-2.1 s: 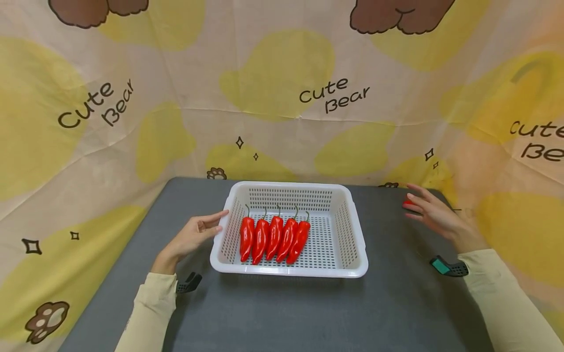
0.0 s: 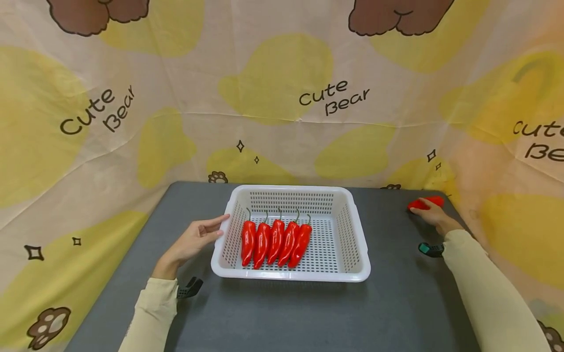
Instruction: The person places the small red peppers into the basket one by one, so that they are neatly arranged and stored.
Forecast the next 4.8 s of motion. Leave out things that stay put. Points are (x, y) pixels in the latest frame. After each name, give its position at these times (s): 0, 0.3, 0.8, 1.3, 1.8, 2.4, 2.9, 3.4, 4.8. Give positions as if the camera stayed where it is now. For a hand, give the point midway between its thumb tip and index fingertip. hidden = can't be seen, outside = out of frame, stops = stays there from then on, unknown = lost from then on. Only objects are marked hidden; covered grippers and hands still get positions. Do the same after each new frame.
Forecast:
small red pepper: (426, 203) (423, 202) (420, 204) (414, 203) (411, 204) (408, 202) (403, 201) (398, 201) (372, 202)
right hand: (414, 203) (415, 208) (416, 208) (409, 205) (408, 207) (405, 206) (401, 204) (396, 206) (371, 207)

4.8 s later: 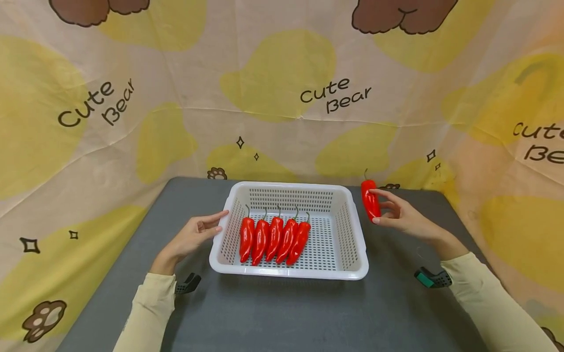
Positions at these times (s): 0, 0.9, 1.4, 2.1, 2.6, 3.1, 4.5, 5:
small red pepper: (371, 200) (349, 208) (333, 213) (317, 264) (313, 263) (310, 257) (315, 245) (314, 247)
right hand: (370, 206) (346, 217) (329, 222) (316, 246) (310, 264) (304, 255) (307, 244) (307, 244)

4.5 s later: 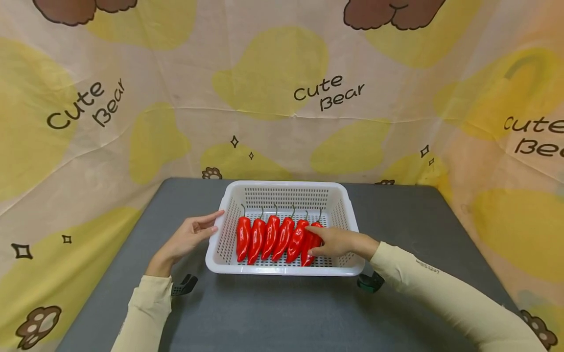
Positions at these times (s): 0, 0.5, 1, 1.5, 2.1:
right hand: (304, 242) (304, 242) (305, 243) (306, 239) (312, 218)

